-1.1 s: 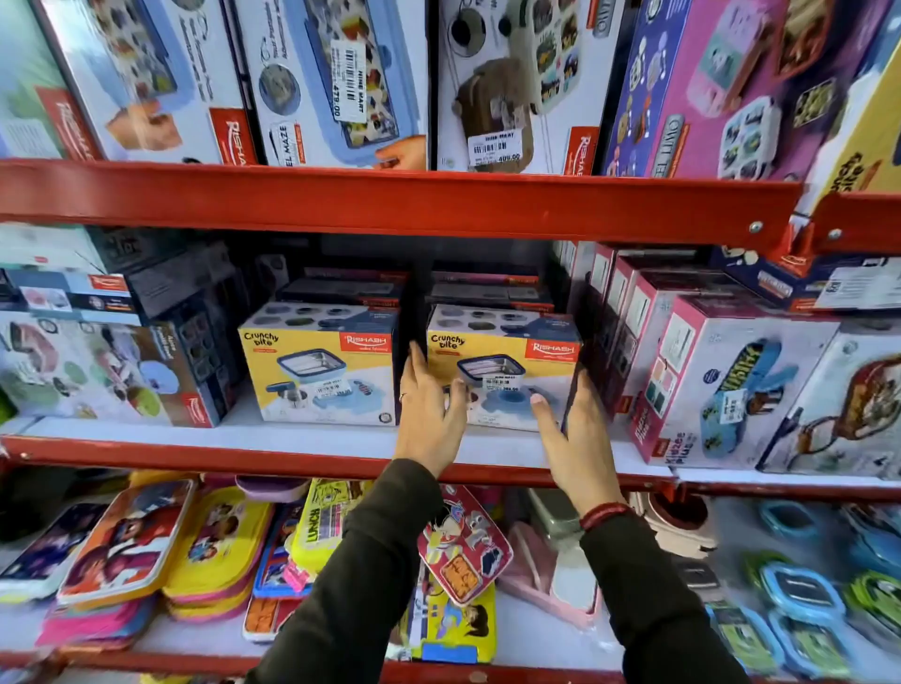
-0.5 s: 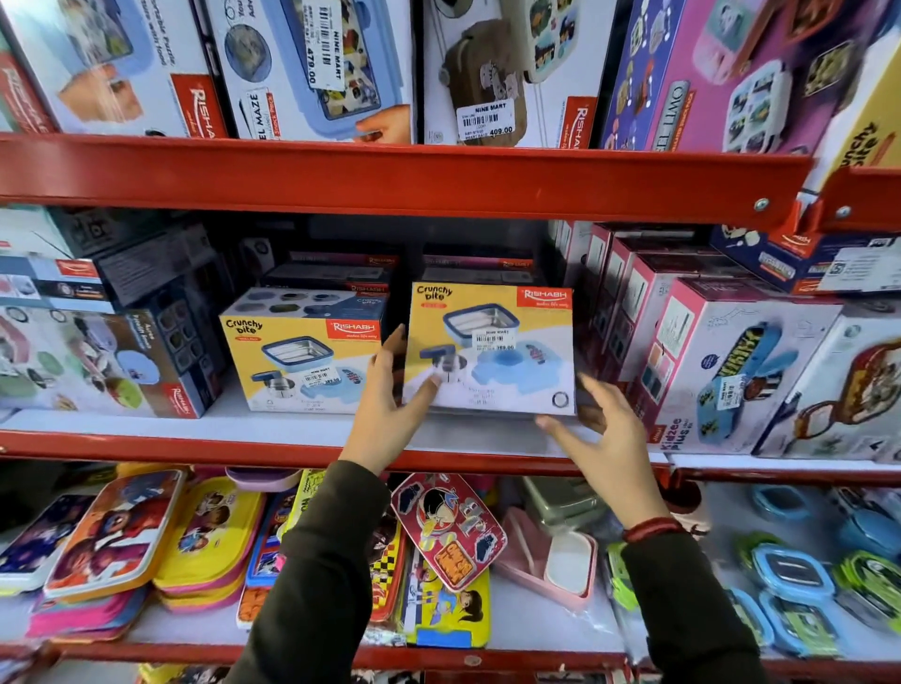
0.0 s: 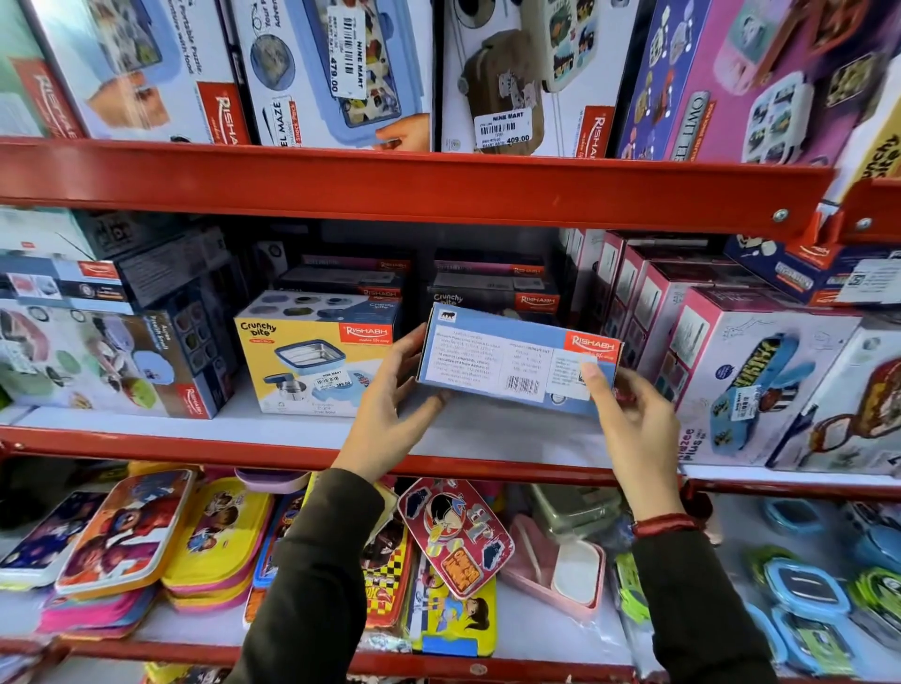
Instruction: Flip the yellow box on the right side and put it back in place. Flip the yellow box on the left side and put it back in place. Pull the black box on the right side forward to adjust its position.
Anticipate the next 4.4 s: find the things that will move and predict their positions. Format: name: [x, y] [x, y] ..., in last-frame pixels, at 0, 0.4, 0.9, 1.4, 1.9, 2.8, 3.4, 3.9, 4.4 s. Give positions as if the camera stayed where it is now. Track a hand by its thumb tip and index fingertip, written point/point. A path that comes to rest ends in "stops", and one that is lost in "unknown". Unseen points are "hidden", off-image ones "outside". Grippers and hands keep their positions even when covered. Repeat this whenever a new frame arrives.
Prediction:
yellow and black Crunchy Bite box: [517, 360] [519, 361] [500, 364] stops
yellow and black Crunchy Bite box: [318, 355] [318, 355] [318, 355] [318, 355] [318, 355] [300, 360] [294, 369] [316, 357] [305, 363]
left hand: [445, 393]/[426, 331] [453, 372]/[425, 352] [443, 372]/[422, 342] [410, 390]/[406, 359] [267, 387]/[221, 351] [222, 394]/[222, 334] [217, 362]/[211, 340] [252, 366]/[242, 334] [222, 361]/[237, 338]
right hand: [589, 373]/[591, 373] [564, 411]/[596, 364] [567, 397]/[581, 357] [557, 405]/[568, 364] [402, 411]/[404, 382] [357, 414]/[387, 362] [363, 388]/[383, 358] [384, 390]/[401, 352] [375, 381]/[388, 358]

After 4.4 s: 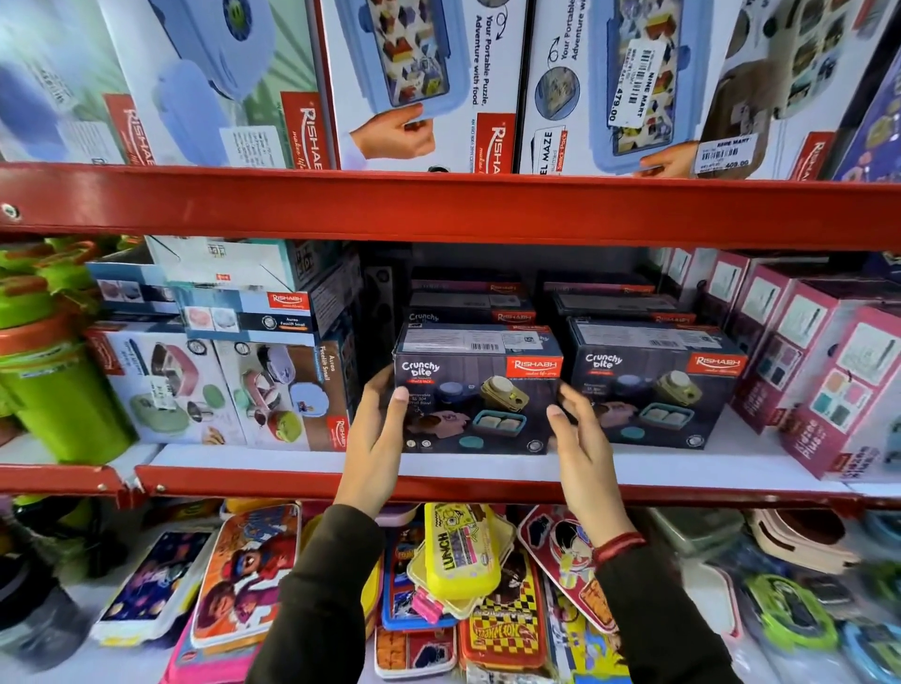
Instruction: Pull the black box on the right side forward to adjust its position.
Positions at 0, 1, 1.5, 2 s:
yellow and black Crunchy Bite box: [476, 391] [484, 413] stops
left hand: [399, 391]/[400, 366] [445, 400]/[418, 364] [647, 377]/[589, 344] [631, 396]/[593, 365]
right hand: [553, 408]/[554, 383] [676, 432]/[660, 408] [759, 401]/[747, 379] [785, 405]/[750, 387]

